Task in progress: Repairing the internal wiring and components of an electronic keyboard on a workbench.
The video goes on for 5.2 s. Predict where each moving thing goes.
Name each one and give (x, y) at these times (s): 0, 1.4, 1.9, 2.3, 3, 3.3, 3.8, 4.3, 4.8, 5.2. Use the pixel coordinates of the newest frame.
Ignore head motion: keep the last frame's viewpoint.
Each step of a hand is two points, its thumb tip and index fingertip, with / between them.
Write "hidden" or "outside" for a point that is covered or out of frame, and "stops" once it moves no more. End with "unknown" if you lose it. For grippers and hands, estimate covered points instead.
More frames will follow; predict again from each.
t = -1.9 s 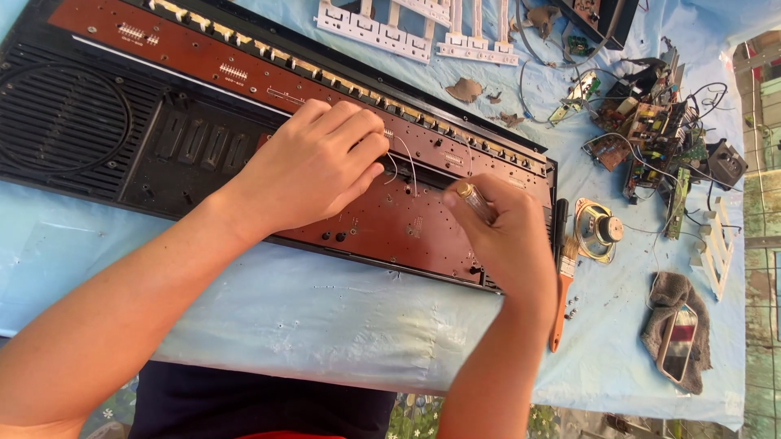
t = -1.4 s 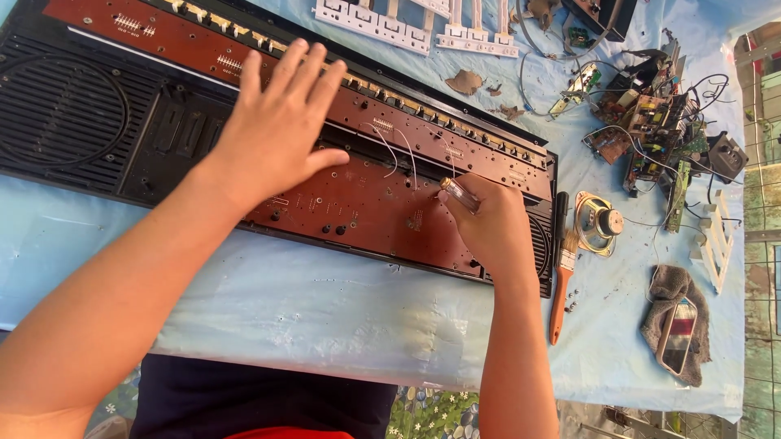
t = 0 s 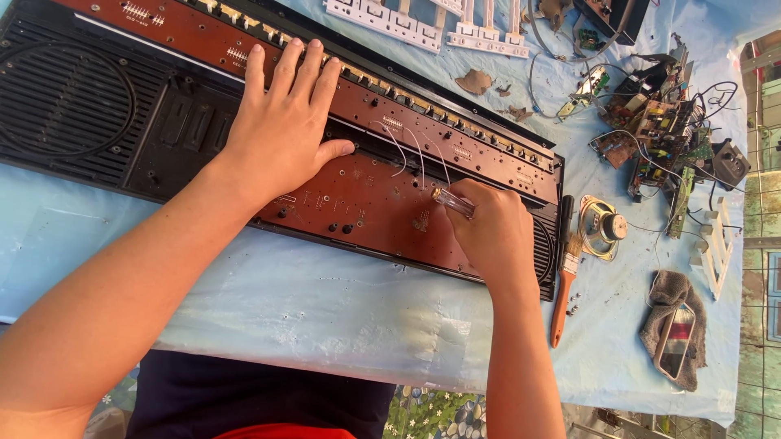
clear-handled screwdriver with gold cap: (453, 201) (466, 199) (483, 214) (486, 212) (488, 214) (490, 215) (488, 216) (472, 208) (446, 237) (442, 243)
loose thin white wire: (443, 165) (457, 165) (474, 174) (479, 169) (483, 169) (486, 168) (487, 166) (486, 156) (454, 211) (475, 170)
left hand: (355, 145)/(334, 58) (391, 168)/(362, 55) (424, 214)/(408, 209) (416, 207)/(402, 204) (420, 209)/(411, 207) (421, 214)/(411, 209) (418, 207)/(407, 204) (414, 181)/(401, 187) (405, 197)/(386, 204) (403, 187)/(396, 198)
right hand: (453, 209)/(449, 198) (445, 202)/(450, 212) (436, 209)/(441, 223) (434, 204)/(437, 218) (437, 205)/(440, 218) (439, 205)/(438, 215) (434, 203)/(431, 211) (431, 183)/(426, 183) (422, 197)/(422, 208) (419, 198)/(416, 205)

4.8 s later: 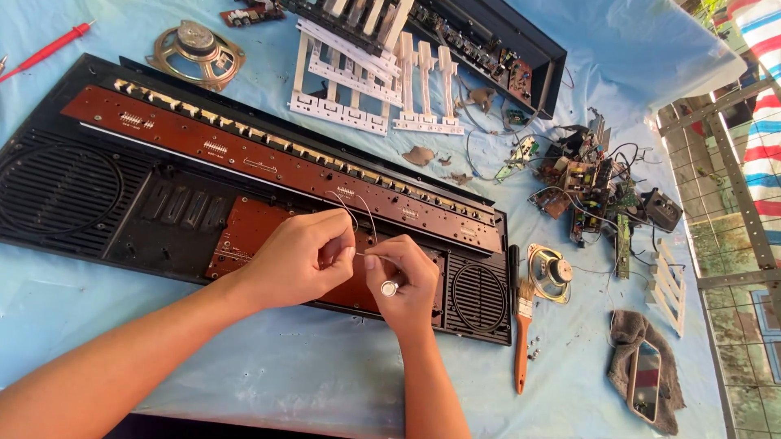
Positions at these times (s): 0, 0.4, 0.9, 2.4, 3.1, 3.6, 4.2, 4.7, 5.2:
clear-handled screwdriver with gold cap: (392, 285) (389, 290) (392, 295) (443, 266) (410, 255) stops
loose thin white wire: (397, 262) (410, 227) (419, 251) (425, 223) (416, 225) (417, 225) (414, 222) (406, 222) (401, 218)
left hand: (354, 252)/(338, 260) (350, 244)/(346, 254) (357, 245)/(345, 255) (358, 235)/(339, 267) (372, 268)/(323, 250) (363, 242)/(327, 254) stops
right hand: (369, 252)/(370, 261) (366, 253)/(365, 259) (372, 257)/(368, 257) (423, 238)/(416, 244) (406, 253)/(406, 252) (406, 251)/(407, 250) (403, 253)/(404, 249) stops

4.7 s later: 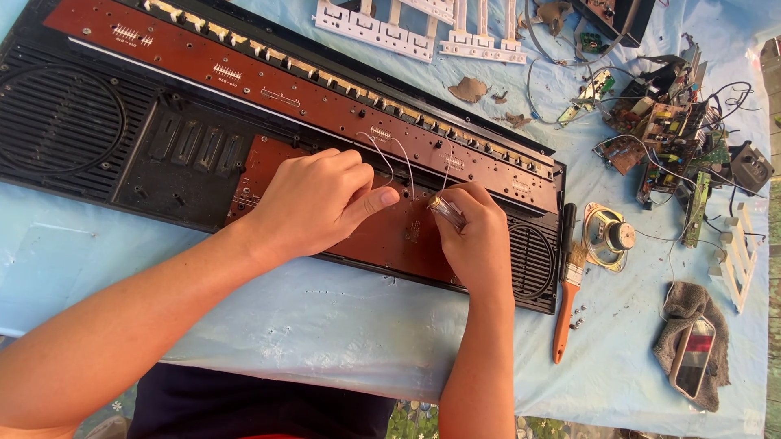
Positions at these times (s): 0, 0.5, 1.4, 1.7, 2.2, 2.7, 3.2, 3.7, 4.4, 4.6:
clear-handled screwdriver with gold cap: (447, 211) (446, 212) (433, 203) (435, 206) (431, 201) (435, 200) (432, 204) (485, 229) (462, 241) (457, 242)
loose thin white wire: (447, 173) (440, 168) (443, 165) (445, 169) (446, 166) (441, 160) (437, 163) (515, 171) (473, 196) (460, 195)
left hand: (396, 191)/(353, 208) (395, 191)/(353, 205) (392, 189)/(352, 205) (391, 187)/(353, 208) (390, 185)/(352, 206) (385, 190)/(342, 205) (386, 190)/(343, 204) (408, 236)/(399, 204) (403, 221)/(403, 225) (401, 218)/(399, 225)
right hand: (436, 207)/(436, 204) (435, 209)/(438, 205) (428, 214)/(435, 206) (431, 211)/(436, 210) (429, 209)/(434, 210) (433, 211)/(446, 211) (432, 211)/(446, 214) (441, 210)/(434, 206) (406, 225)/(403, 223) (407, 219)/(406, 216)

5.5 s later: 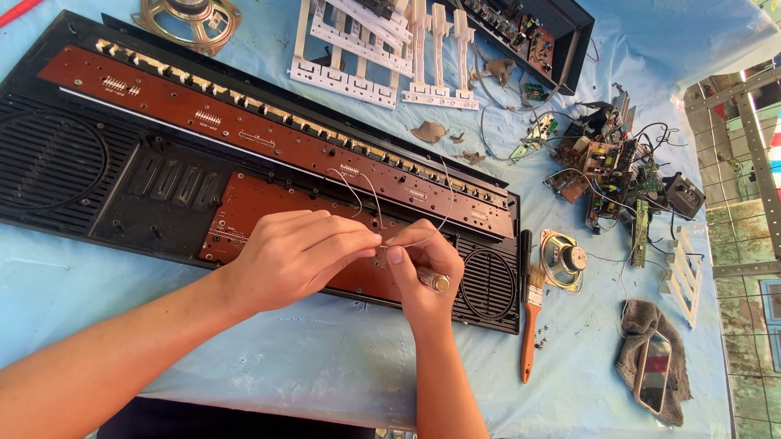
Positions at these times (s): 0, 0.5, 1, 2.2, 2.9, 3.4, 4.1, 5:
clear-handled screwdriver with gold cap: (433, 280) (427, 284) (435, 285) (433, 287) (428, 301) (408, 322) (439, 312) (435, 316)
loose thin white wire: (444, 219) (440, 223) (447, 226) (451, 245) (443, 233) (422, 230) (454, 233) (435, 233)
left hand: (371, 240)/(378, 242) (367, 244)/(359, 259) (367, 248)/(369, 250) (364, 249)/(363, 251) (364, 251)/(371, 259) (357, 263)/(361, 272) (377, 270)/(379, 255) (372, 262)/(379, 270)
right hand: (389, 246)/(386, 245) (381, 251)/(380, 251) (395, 250)/(389, 250) (387, 255)/(387, 251) (389, 261)/(385, 259) (376, 270)/(373, 270) (407, 266)/(398, 265) (393, 271)/(389, 271)

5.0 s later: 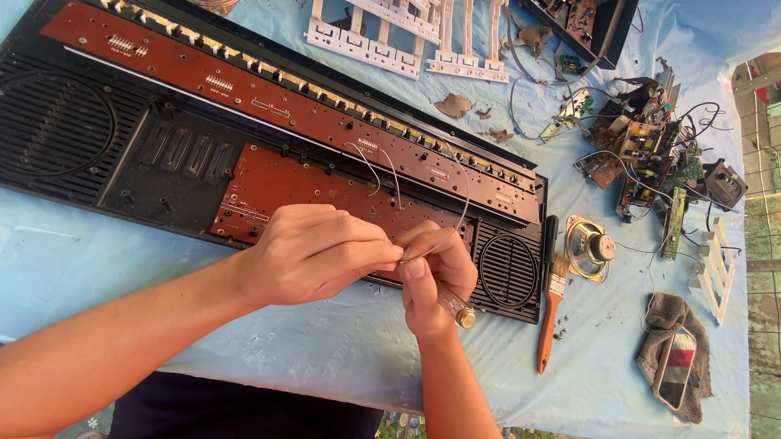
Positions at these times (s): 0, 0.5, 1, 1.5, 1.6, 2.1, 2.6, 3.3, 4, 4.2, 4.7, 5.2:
clear-handled screwdriver with gold cap: (456, 309) (454, 310) (512, 290) (452, 257) (441, 260) (461, 261) (467, 247) (457, 225) (451, 221) stops
loose thin white wire: (461, 219) (462, 223) (511, 244) (440, 204) (418, 207) (420, 217) stops
left hand: (391, 249)/(398, 258) (386, 251)/(392, 260) (380, 196)/(377, 152) (394, 206)/(424, 164) (394, 202)/(422, 173) (380, 200)/(387, 206) (365, 204)/(385, 215) (395, 213)/(393, 214) stops
right hand: (413, 259)/(408, 258) (410, 264)/(405, 261) (483, 235)/(476, 235) (435, 227)/(431, 231) (424, 233)/(423, 237) (443, 222)/(440, 222) (450, 223)/(437, 217) (437, 214)/(437, 209) stops

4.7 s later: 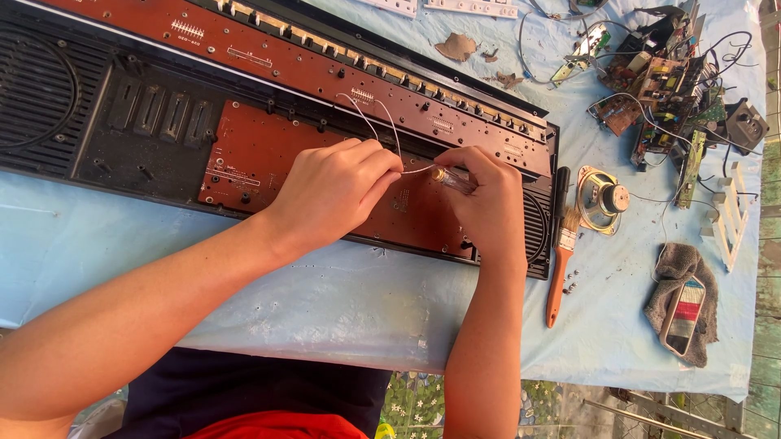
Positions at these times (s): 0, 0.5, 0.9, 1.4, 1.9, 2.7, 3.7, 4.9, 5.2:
clear-handled screwdriver with gold cap: (453, 179) (451, 179) (454, 184) (465, 185) (469, 187) (469, 187) (515, 215) (477, 219) (501, 212)
loose thin white wire: (419, 171) (418, 171) (422, 169) (426, 168) (424, 171) (427, 170) (443, 167) (431, 190) (439, 208)
left hand: (391, 170)/(388, 175) (392, 169)/(390, 174) (392, 165)/(393, 170) (392, 165)/(393, 170) (393, 166)/(392, 169) (391, 165)/(391, 168) (387, 162)/(386, 164) (392, 155)/(400, 155) (421, 232)/(421, 205)
right hand: (438, 174)/(435, 165) (437, 176)/(433, 165) (442, 180)/(434, 169) (452, 175)/(451, 168) (451, 184)/(443, 178) (457, 184)/(454, 180) (466, 203)/(452, 211) (431, 216)/(432, 224) (455, 194)/(441, 196)

